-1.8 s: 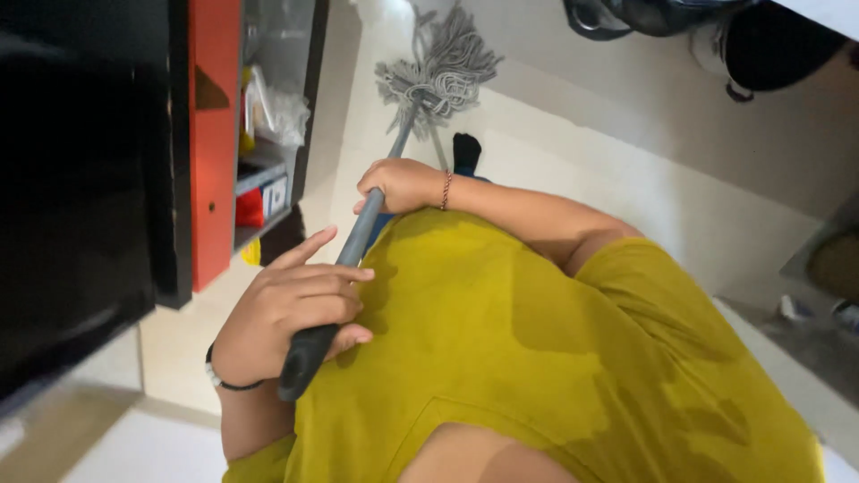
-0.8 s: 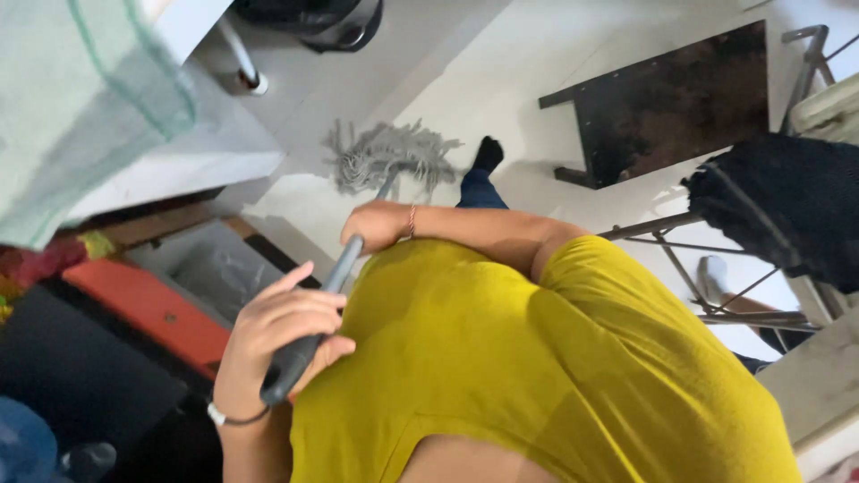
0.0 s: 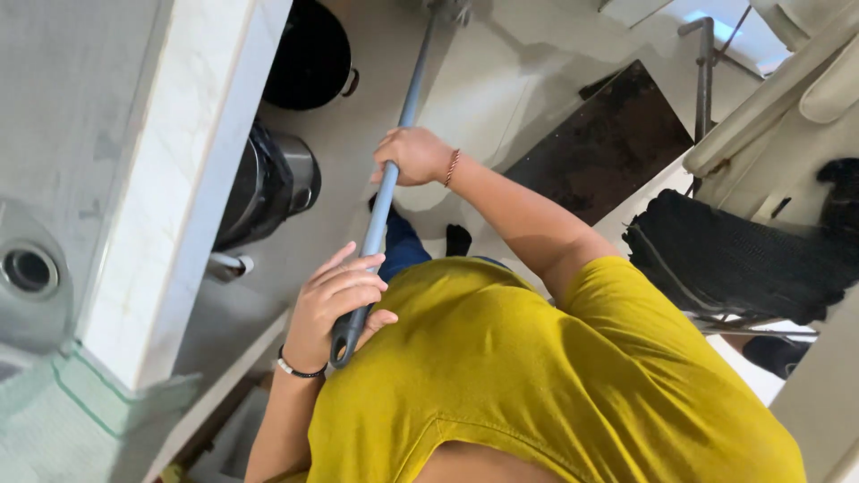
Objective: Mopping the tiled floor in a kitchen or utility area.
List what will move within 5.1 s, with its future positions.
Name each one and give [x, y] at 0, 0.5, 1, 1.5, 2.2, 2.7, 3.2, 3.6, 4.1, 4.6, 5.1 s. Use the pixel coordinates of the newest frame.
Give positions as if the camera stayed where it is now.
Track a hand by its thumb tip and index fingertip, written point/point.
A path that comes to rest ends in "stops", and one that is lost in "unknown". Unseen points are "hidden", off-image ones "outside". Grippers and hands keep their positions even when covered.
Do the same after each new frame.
grey string mop: [407, 117] [375, 65] outside outside outside outside outside outside outside [511, 33] [411, 151]
left hand: [398, 311]/[377, 298] [339, 193]/[322, 188] outside outside outside outside outside outside outside [441, 114]/[432, 94] [373, 261]/[350, 228]
right hand: [374, 180]/[394, 170] [351, 143]/[364, 139] outside outside/[452, 5] outside/[522, 6] [485, 8]/[507, 25] outside outside [454, 23]/[478, 36] [444, 92]/[465, 99] [352, 214]/[375, 213]

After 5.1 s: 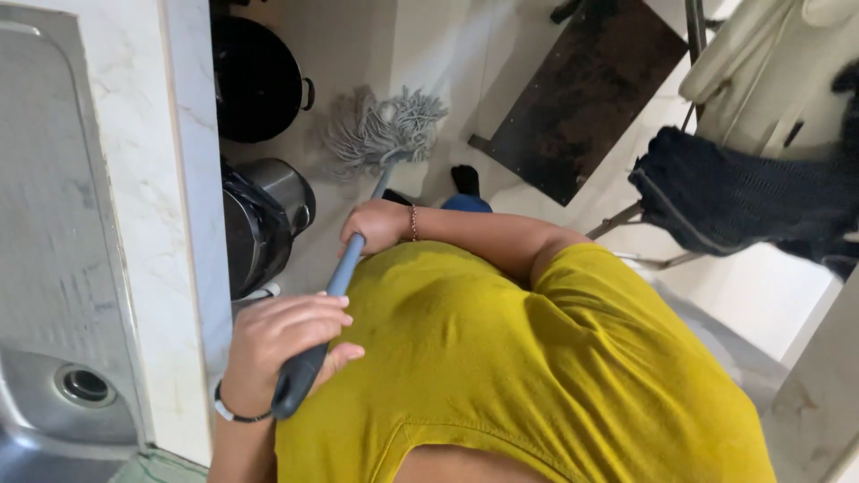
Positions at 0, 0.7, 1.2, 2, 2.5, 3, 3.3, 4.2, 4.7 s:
grey string mop: [377, 195] [448, 96] [397, 312] [366, 306] [366, 263] [391, 460] [384, 465] [335, 474] outside
left hand: [365, 352]/[334, 330] [474, 201]/[462, 195] [430, 477]/[413, 475] [427, 458]/[413, 458] [427, 377]/[416, 372] outside outside outside outside
right hand: [343, 257]/[364, 247] [457, 103]/[439, 78] [412, 333]/[394, 326] [409, 291]/[398, 297] [397, 238]/[401, 226] [414, 415]/[412, 406] [411, 414]/[407, 408] [370, 416]/[370, 412] [463, 468]/[461, 463]

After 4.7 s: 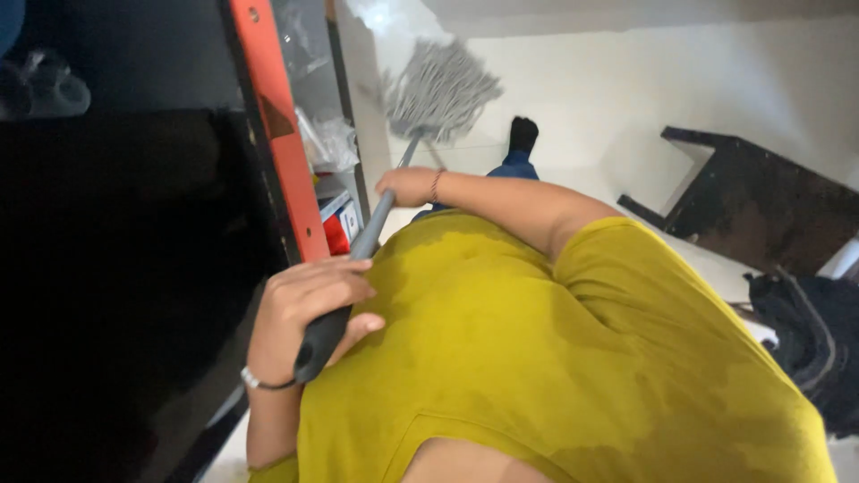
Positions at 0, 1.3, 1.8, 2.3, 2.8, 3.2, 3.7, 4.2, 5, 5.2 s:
grey string mop: [403, 164] [610, 102] [758, 62] outside outside outside outside outside outside outside
left hand: [386, 320]/[361, 296] [507, 198]/[508, 182] [648, 151]/[654, 142] outside outside outside outside outside outside outside
right hand: [389, 207]/[393, 203] [508, 125]/[514, 116] [647, 94]/[659, 74] [713, 178]/[706, 177] [787, 231]/[769, 236] outside/[853, 200] outside outside outside outside

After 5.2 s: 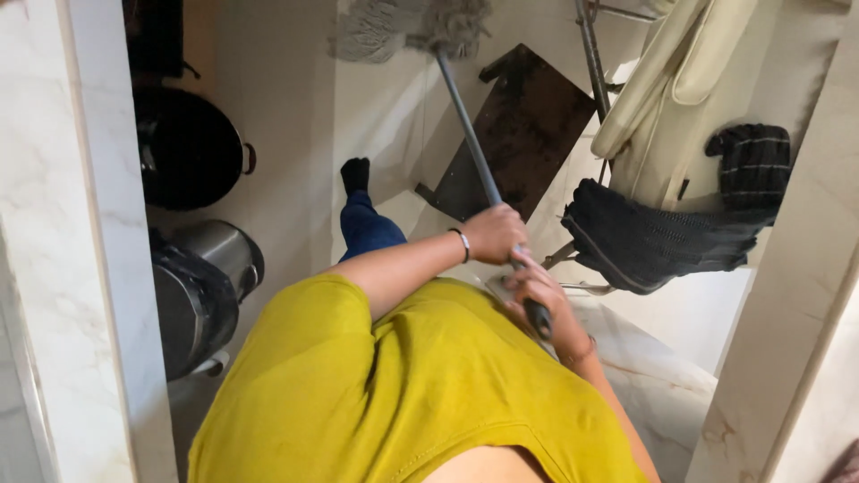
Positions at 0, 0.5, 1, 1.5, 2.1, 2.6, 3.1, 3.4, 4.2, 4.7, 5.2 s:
grey string mop: [472, 141] [458, 85] [449, 140] [435, 70] [427, 170] [376, 21] [347, 70] [386, 120] [351, 110] [334, 366] [337, 352]
left hand: [518, 253]/[511, 251] [477, 167]/[479, 159] [489, 247]/[487, 242] [457, 169]/[449, 159] [486, 273]/[473, 266] [429, 129]/[423, 116] [397, 183]/[362, 180] [434, 289]/[401, 270] [407, 247]/[383, 245] outside outside
right hand: [506, 300]/[522, 303] [462, 221]/[480, 213] [480, 303]/[499, 302] [435, 214]/[450, 201] [475, 346]/[490, 335] [390, 163]/[403, 146] [364, 140]/[342, 100] [347, 194]/[369, 182] [334, 155]/[355, 151] [341, 396]/[350, 377] [358, 385]/[358, 373]

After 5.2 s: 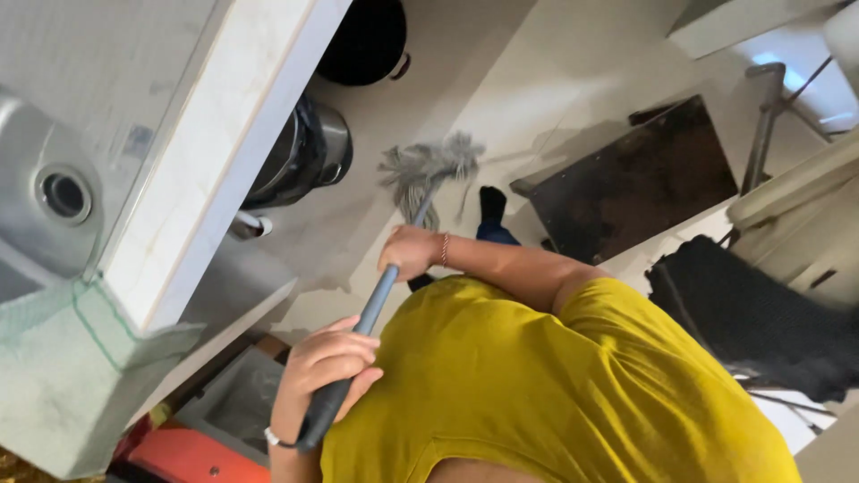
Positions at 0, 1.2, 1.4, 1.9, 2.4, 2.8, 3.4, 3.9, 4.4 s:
grey string mop: [416, 221] [447, 193] [380, 286] [390, 270] [543, 96] [473, 152] [296, 431] [272, 384] [306, 445]
left hand: [382, 368]/[363, 368] [396, 343]/[380, 325] [337, 462]/[317, 448] [356, 433]/[343, 427] [495, 190]/[488, 179] [414, 268]/[403, 268] outside outside outside
right hand: [395, 282]/[402, 272] [406, 247]/[418, 238] [358, 342]/[362, 331] [374, 326]/[379, 317] [507, 131]/[518, 138] [445, 190]/[455, 191] [335, 458]/[342, 436] [316, 383]/[321, 373] [359, 446]/[359, 436]

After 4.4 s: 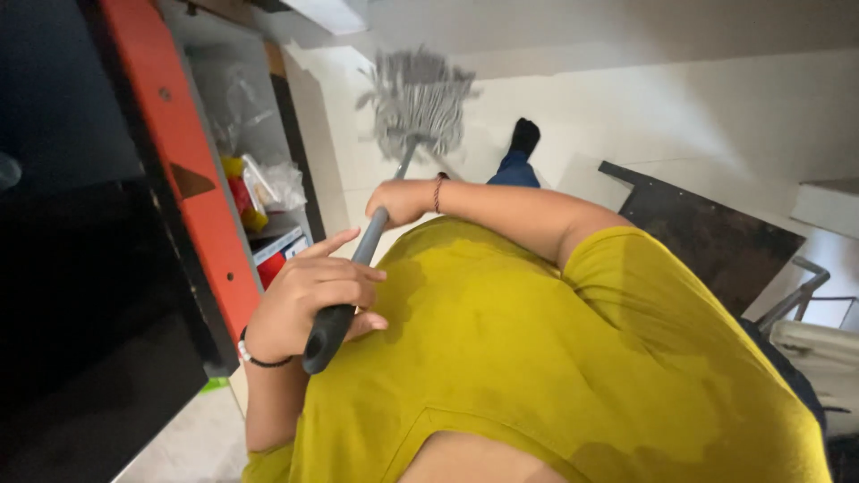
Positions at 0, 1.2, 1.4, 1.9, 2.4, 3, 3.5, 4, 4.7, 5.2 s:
grey string mop: [400, 174] [857, 103] outside outside [730, 118] [582, 139] [598, 236] [590, 197] [324, 262] [288, 257]
left hand: [385, 326]/[362, 307] [784, 177]/[790, 146] outside outside [629, 140]/[643, 113] [498, 176]/[495, 126] [532, 284]/[518, 257] [505, 273]/[502, 264] [234, 413]/[209, 403] [222, 406]/[203, 405]
right hand: [382, 229]/[390, 220] [726, 116]/[737, 129] [723, 99]/[726, 117] [747, 123]/[744, 137] [635, 106]/[642, 117] [484, 115]/[491, 130] [510, 201]/[517, 214] [527, 178]/[529, 189] [293, 271]/[306, 269] [281, 284]/[299, 278]

